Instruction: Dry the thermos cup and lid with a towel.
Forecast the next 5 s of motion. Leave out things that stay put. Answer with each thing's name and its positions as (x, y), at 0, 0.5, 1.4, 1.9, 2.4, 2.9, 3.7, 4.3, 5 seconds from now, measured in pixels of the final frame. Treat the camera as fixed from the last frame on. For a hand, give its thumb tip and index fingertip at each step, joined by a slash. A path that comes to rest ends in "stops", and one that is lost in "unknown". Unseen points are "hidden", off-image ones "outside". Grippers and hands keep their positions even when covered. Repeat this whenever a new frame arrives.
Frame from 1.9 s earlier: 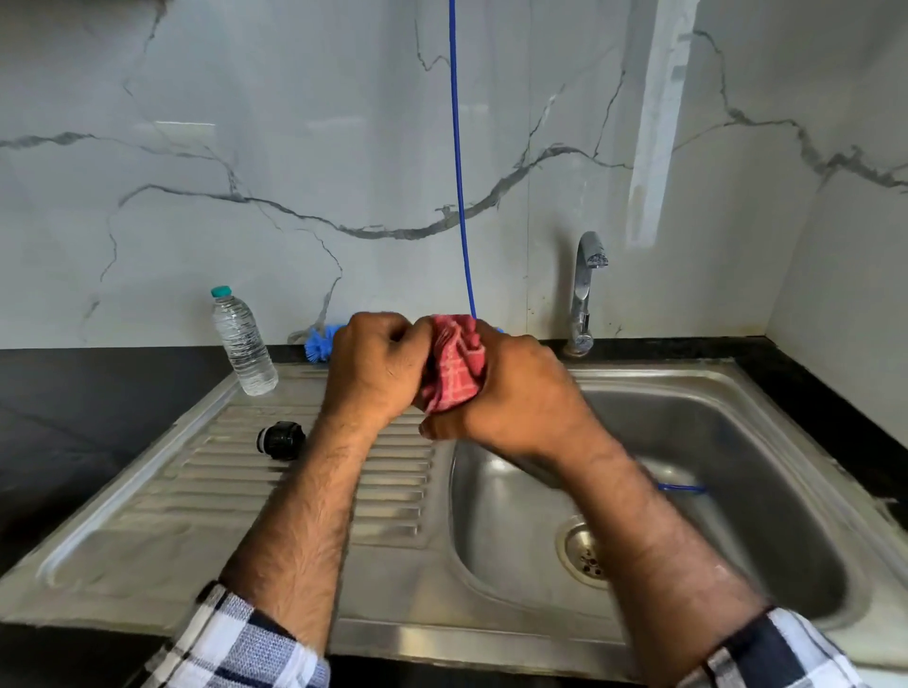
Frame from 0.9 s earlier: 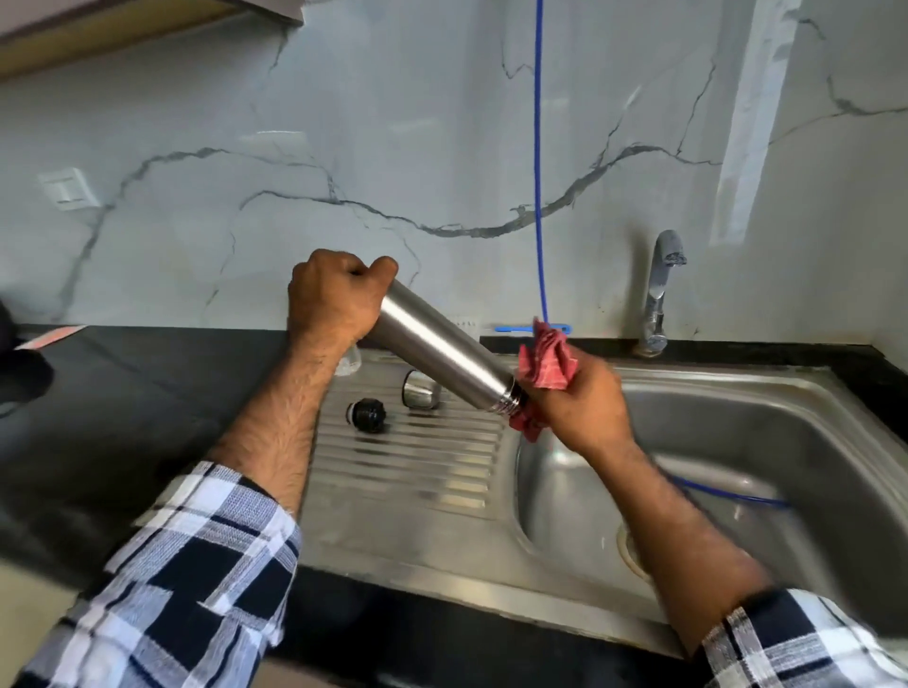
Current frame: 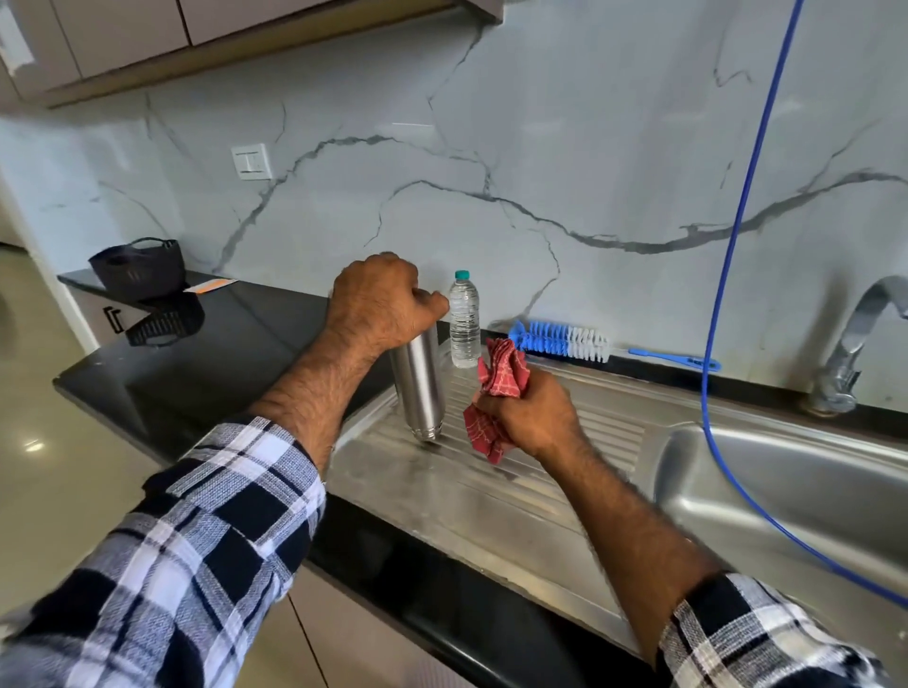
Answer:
red checked towel: (497, 390) (485, 393) (504, 377) (653, 379) (641, 411) (636, 415) (868, 456) (833, 462) (803, 479)
left hand: (439, 294)/(408, 302) (457, 301)/(427, 305) (466, 292)/(442, 267) (608, 373)/(603, 374) (527, 423)/(527, 388) (493, 435)/(503, 394) (802, 462)/(784, 460) (778, 452)/(778, 446) (791, 456)/(796, 435)
right hand: (479, 395)/(491, 388) (468, 394)/(479, 382) (482, 376)/(499, 357) (630, 371)/(624, 362) (631, 399)/(627, 392) (630, 398)/(633, 392) (827, 457)/(819, 459) (844, 461)/(805, 438) (831, 456)/(821, 413)

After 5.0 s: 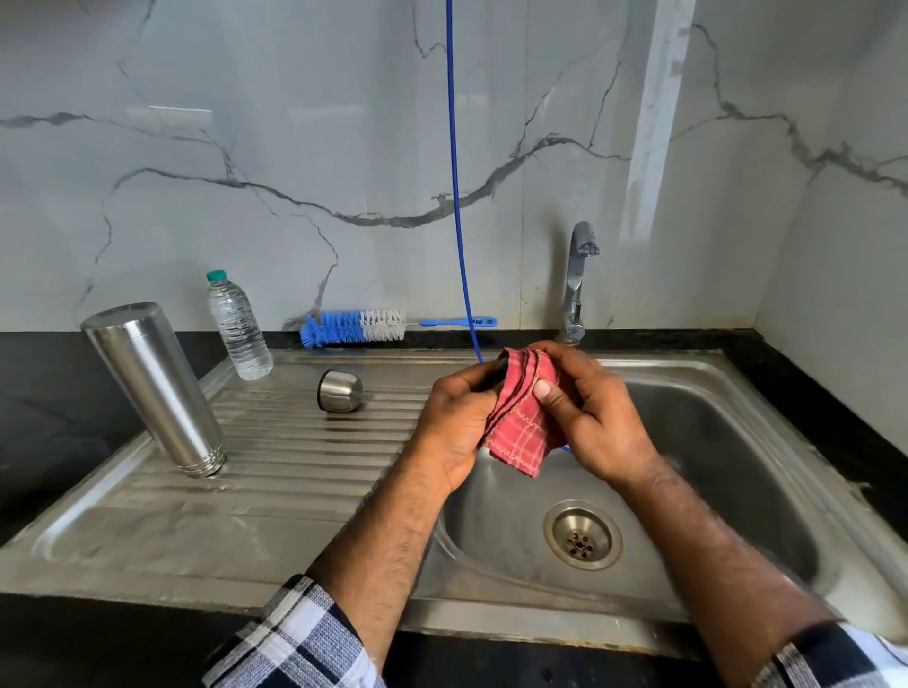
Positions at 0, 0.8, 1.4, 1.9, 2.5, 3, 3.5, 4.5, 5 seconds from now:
red checked towel: (524, 409) (523, 408) (532, 404) (513, 411) (512, 407) (518, 409) (536, 414) (536, 398) (503, 416)
left hand: (518, 391)/(523, 370) (503, 395)/(522, 391) (517, 388)/(523, 375) (501, 402)/(507, 375) (504, 388)/(503, 356) (506, 397)/(509, 369) (522, 388)/(535, 398) (505, 379)/(487, 364) (493, 367)/(472, 367)
right hand: (536, 383)/(530, 348) (536, 367)/(539, 382) (543, 365)/(526, 378) (532, 375)/(518, 366) (535, 380)/(526, 369) (530, 376)/(522, 367) (548, 368)/(523, 370) (537, 381)/(548, 334) (529, 383)/(518, 374)

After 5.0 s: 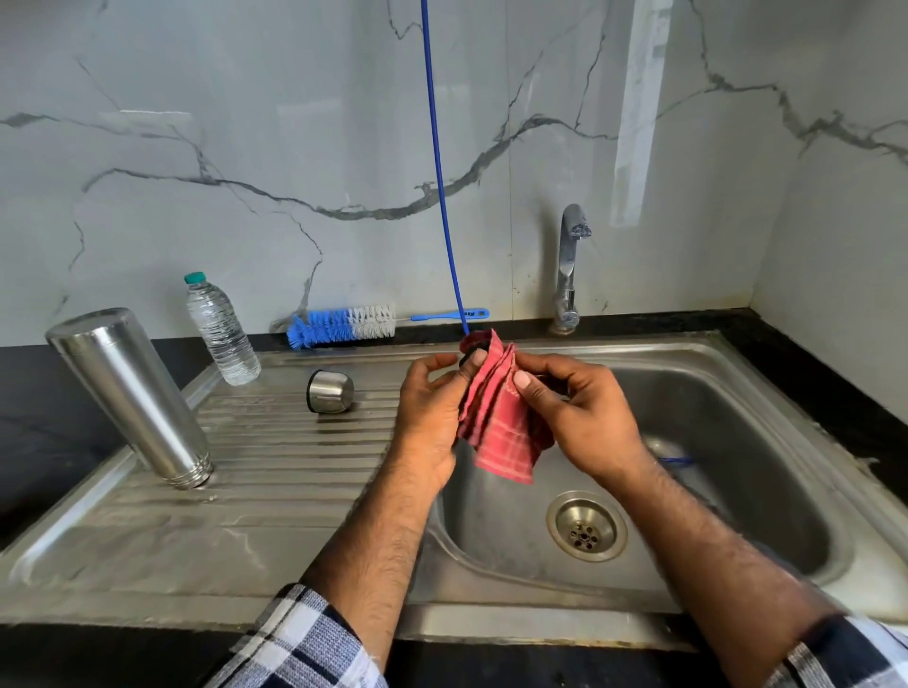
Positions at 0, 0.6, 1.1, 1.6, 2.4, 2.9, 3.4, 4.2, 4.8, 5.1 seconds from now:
red checked towel: (499, 409) (499, 417) (521, 380) (545, 440) (551, 422) (521, 401) (536, 411) (534, 418) (409, 390) (415, 391)
black thermos stopper lid: (474, 349) hidden hidden (519, 397) (521, 377) (507, 376) (495, 376) (485, 388) (274, 428) (277, 430)
left hand: (487, 358)/(466, 359) (496, 356)/(474, 371) (501, 371)/(505, 378) (529, 407)/(527, 387) (544, 391)/(533, 351) (515, 395)/(532, 396) (503, 385)/(507, 365) (505, 411)/(490, 376) (293, 448)/(294, 410) (279, 452)/(300, 418)
right hand: (526, 373)/(514, 364) (510, 394)/(510, 365) (526, 369)/(519, 341) (537, 368)/(529, 393) (519, 374)/(514, 374) (525, 364)/(528, 361) (555, 350)/(517, 379) (525, 388)/(519, 379) (407, 359)/(394, 362) (415, 361)/(414, 363)

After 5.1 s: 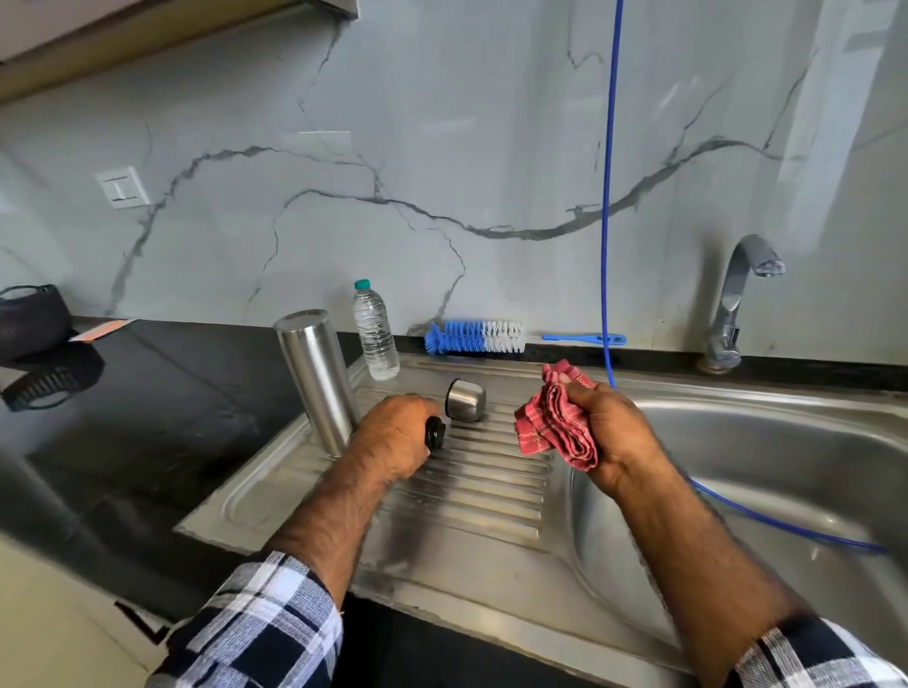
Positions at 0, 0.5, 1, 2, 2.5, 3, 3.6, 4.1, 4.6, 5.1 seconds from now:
red checked towel: (558, 416) (578, 396) (587, 397) (745, 401) (672, 413) (699, 459) (651, 419) (704, 462) (674, 421) (703, 409)
small steel thermos cup: (465, 400) (465, 400) (470, 402) (662, 393) (654, 400) (676, 406) (664, 415) (656, 422) hidden hidden
left hand: (423, 451)/(442, 423) (451, 425)/(451, 378) (450, 420)/(470, 386) (675, 386)/(632, 374) (680, 398)/(673, 381) (694, 427)/(679, 391) (638, 385)/(667, 400) (678, 450)/(673, 411) (626, 384)/(659, 428) (682, 417)/(678, 388)
right hand: (562, 386)/(557, 387) (596, 365)/(582, 363) (618, 371)/(592, 365) (839, 363)/(734, 350) (697, 368)/(682, 377) (702, 358)/(671, 398) (629, 406)/(646, 372) (693, 364)/(655, 408) (696, 355)/(671, 365) (743, 348)/(703, 362)

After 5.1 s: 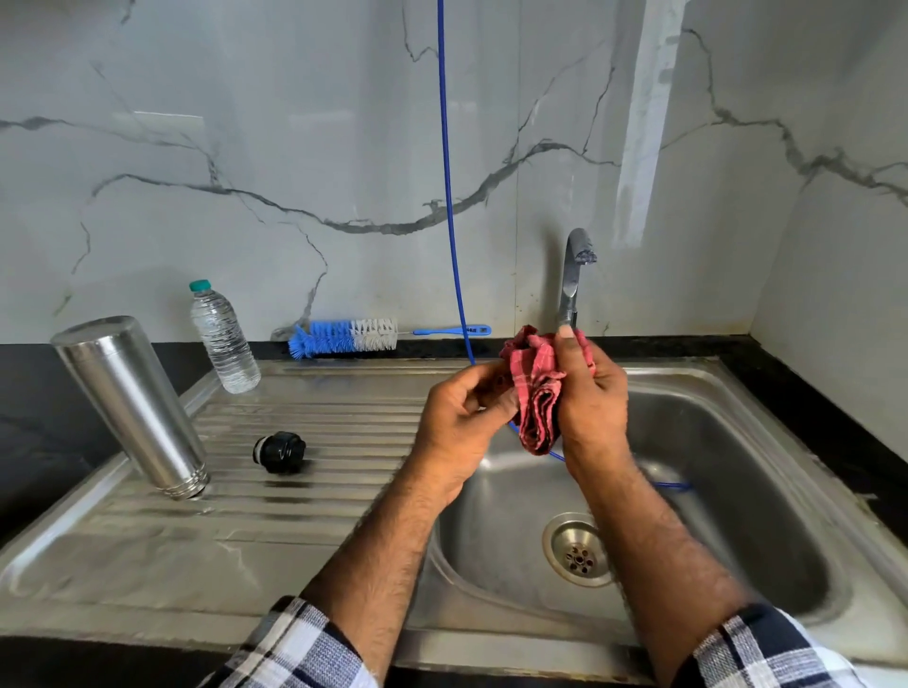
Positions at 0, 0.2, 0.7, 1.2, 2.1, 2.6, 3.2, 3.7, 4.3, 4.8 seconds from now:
red checked towel: (538, 387) (541, 391) (548, 404) (515, 401) (518, 409) (515, 449) (491, 440) (445, 399) (428, 394) (487, 374)
small steel thermos cup: hidden hidden (525, 376) (477, 367) (469, 397) (478, 401) (446, 400) (337, 384) (335, 405) (335, 405)
left hand: (521, 396)/(518, 370) (524, 391)/(518, 385) (535, 410)/(498, 360) (498, 376)/(479, 368) (505, 424)/(485, 371) (494, 426)/(490, 370) (465, 431)/(454, 361) (331, 412)/(357, 360) (332, 438)/(371, 367) (473, 344)/(473, 347)
right hand: (564, 328)/(535, 343) (548, 330)/(531, 345) (550, 340)/(519, 355) (512, 353)/(500, 345) (524, 344)/(500, 353) (479, 405)/(483, 393) (470, 385)/(461, 391) (465, 363)/(447, 356) (446, 356)/(429, 350) (516, 336)/(502, 324)

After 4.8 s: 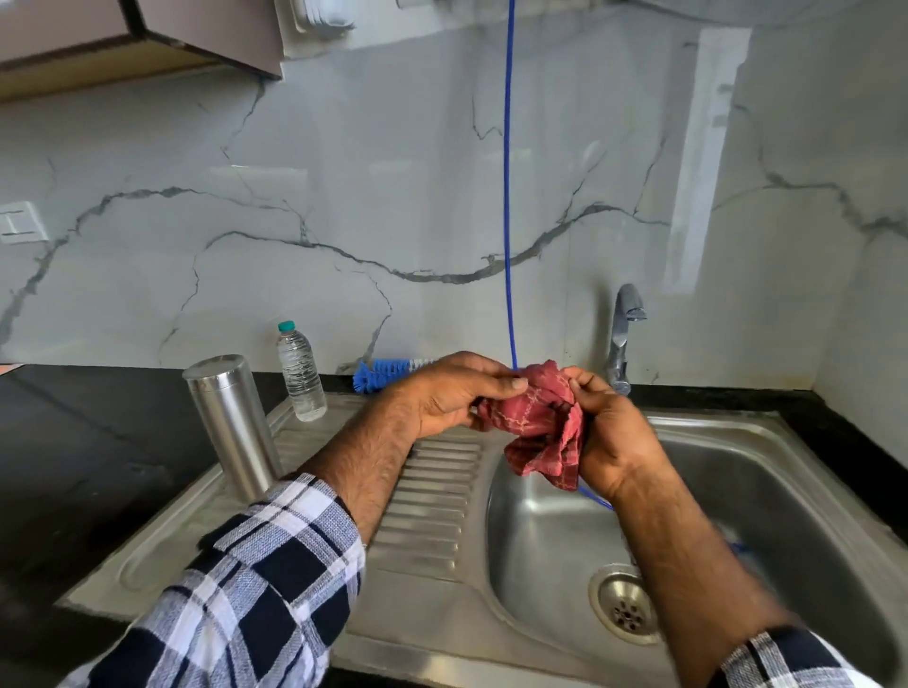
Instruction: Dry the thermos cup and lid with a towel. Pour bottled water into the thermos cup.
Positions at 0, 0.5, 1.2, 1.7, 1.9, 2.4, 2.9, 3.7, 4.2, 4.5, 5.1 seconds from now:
red checked towel: (539, 421) (692, 415) outside outside hidden hidden hidden hidden hidden hidden hidden
clear plastic water bottle: (301, 373) (301, 373) (301, 373) (301, 373) (301, 373) (301, 373) (301, 373) (329, 238) (434, 409) (402, 473) (292, 492)
teal bottle cap: (287, 326) (287, 326) (287, 326) (287, 326) (287, 326) (287, 326) (287, 326) (326, 149) (425, 299) (398, 372) (336, 375)
left hand: (527, 393)/(527, 395) (707, 338)/(714, 296) outside outside outside/(874, 480) (362, 245)/(346, 249) (244, 346)/(238, 346) (323, 274)/(303, 236) (480, 443)/(453, 402) (439, 509)/(415, 467) (318, 531)/(304, 483)
right hand: (567, 387)/(554, 376) (699, 478)/(687, 439) outside outside outside (381, 308)/(399, 325) (270, 363)/(314, 332) (292, 202)/(352, 201) (392, 323)/(444, 345) (367, 362)/(408, 382) (353, 389)/(329, 365)

